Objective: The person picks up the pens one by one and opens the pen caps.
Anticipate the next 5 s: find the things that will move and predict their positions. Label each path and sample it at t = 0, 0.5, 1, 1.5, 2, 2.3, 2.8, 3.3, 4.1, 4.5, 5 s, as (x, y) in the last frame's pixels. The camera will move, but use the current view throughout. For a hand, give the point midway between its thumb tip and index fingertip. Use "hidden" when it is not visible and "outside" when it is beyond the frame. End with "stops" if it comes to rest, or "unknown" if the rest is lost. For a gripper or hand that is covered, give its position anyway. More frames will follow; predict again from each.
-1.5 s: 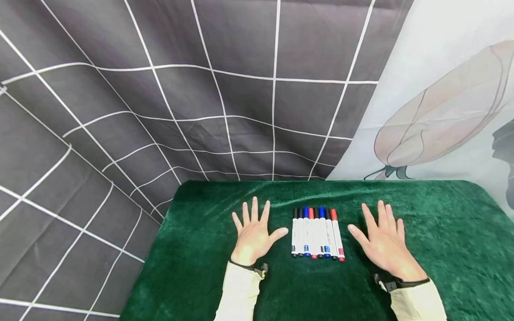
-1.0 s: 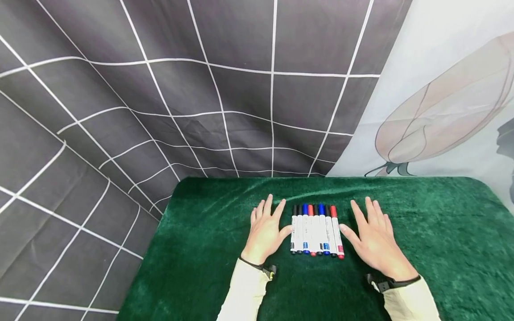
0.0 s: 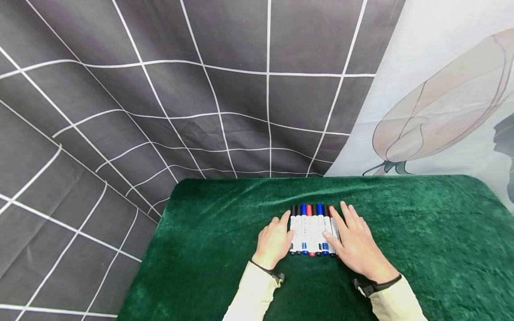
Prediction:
white marker with black end: (292, 229) (293, 228) (288, 225) (299, 228) (303, 230) (309, 230) (311, 232) (313, 233) (312, 234) (311, 234) (313, 229)
black marker cap: (293, 210) (293, 210) (296, 210) (315, 221) (321, 231) (322, 230) (324, 232) (321, 232) (323, 232) (322, 233) (324, 226)
left hand: (295, 222) (292, 229) (288, 231) (298, 232) (300, 230) (313, 231) (320, 234) (318, 238) (317, 243) (316, 244) (317, 238)
right hand: (332, 221) (329, 221) (334, 216) (326, 219) (320, 235) (321, 233) (326, 236) (326, 235) (325, 235) (324, 236) (324, 227)

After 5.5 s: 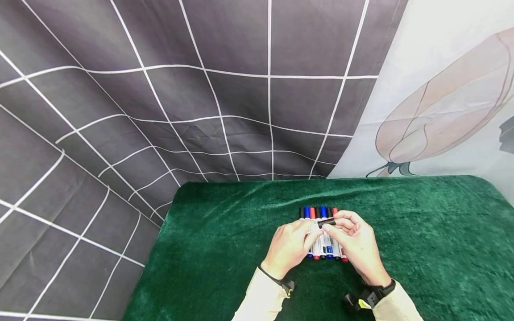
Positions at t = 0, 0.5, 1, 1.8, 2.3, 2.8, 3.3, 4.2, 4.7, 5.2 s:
white marker with black end: (312, 226) (301, 223) (271, 210) (269, 218) (275, 223) stops
black marker cap: (326, 223) (339, 213) (351, 211) (365, 217) (361, 218) stops
left hand: (322, 230) (307, 223) (277, 209) (275, 216) (281, 223) (282, 228) (282, 228) (297, 223) (306, 234) (303, 239)
right hand: (334, 221) (344, 211) (358, 209) (371, 219) (367, 220) (367, 222) (368, 222) (373, 218) (373, 214) (364, 214)

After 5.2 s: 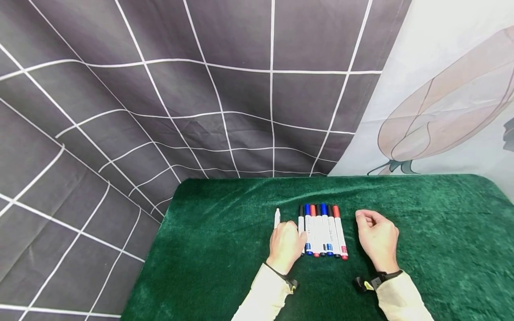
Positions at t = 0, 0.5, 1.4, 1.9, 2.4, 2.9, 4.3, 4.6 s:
white marker with black end: (301, 228) (297, 226) (307, 231) (314, 225) (316, 227) (318, 229) stops
black marker cap: (301, 210) (304, 207) (327, 223) (329, 222) (326, 225) (330, 226) stops
left hand: (303, 236) (299, 232) (306, 233) (316, 225) (322, 229) (322, 232) (320, 240) (319, 241)
right hand: (364, 212) (354, 213) (331, 220) (332, 221) (332, 223) (329, 226) (328, 230) (328, 232)

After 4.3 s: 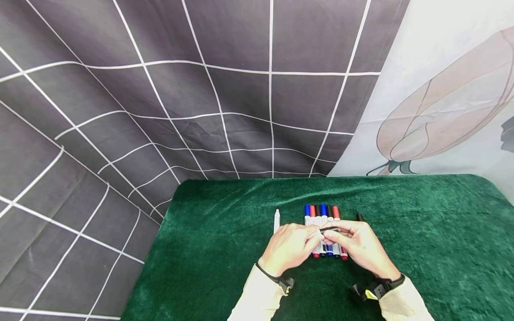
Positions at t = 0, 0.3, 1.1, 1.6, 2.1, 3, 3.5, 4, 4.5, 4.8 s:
white marker with black end: (317, 232) (317, 233) (315, 233) (313, 233) (309, 231) (301, 224) (289, 218) (277, 214) (271, 214) (270, 214)
black marker cap: (328, 229) (328, 230) (327, 231) (327, 231) (326, 227) (335, 216) (339, 212) (347, 209) (355, 209) (362, 208)
left hand: (320, 241) (319, 242) (319, 243) (318, 243) (320, 239) (309, 225) (297, 215) (285, 209) (277, 210) (275, 212)
right hand: (328, 231) (328, 232) (327, 233) (327, 233) (327, 228) (337, 215) (341, 210) (352, 212) (361, 213) (370, 212)

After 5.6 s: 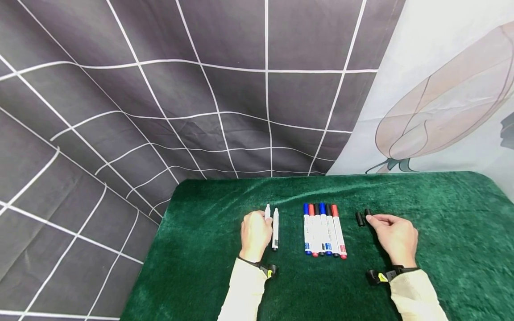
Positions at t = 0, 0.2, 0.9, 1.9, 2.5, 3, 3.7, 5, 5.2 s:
left hand: (273, 218) (273, 222) (274, 222) (272, 220) (273, 221) (284, 211) (307, 226) (300, 233) (300, 228)
right hand: (377, 218) (375, 219) (374, 220) (372, 220) (374, 219) (373, 218) (355, 217) (344, 217) (342, 216)

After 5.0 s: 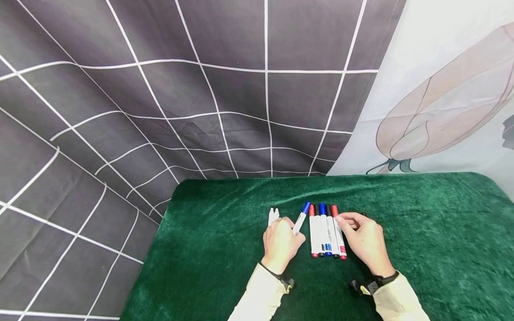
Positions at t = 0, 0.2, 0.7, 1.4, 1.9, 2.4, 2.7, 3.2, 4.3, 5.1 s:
white marker with blue end: (298, 226) (298, 224) (303, 228) (305, 227) (310, 225) (312, 225) (314, 227) (315, 228) (313, 229) (311, 231)
blue marker cap: (306, 208) (311, 206) (323, 217) (327, 224) (326, 223) (325, 223) (325, 226) (329, 226) (326, 228) (324, 229)
left hand: (300, 233) (299, 229) (302, 231) (302, 228) (314, 224) (319, 224) (323, 226) (323, 228) (320, 235) (315, 239)
right hand: (344, 218) (341, 216) (335, 217) (331, 222) (331, 221) (331, 222) (329, 223) (326, 226) (327, 227) (325, 231)

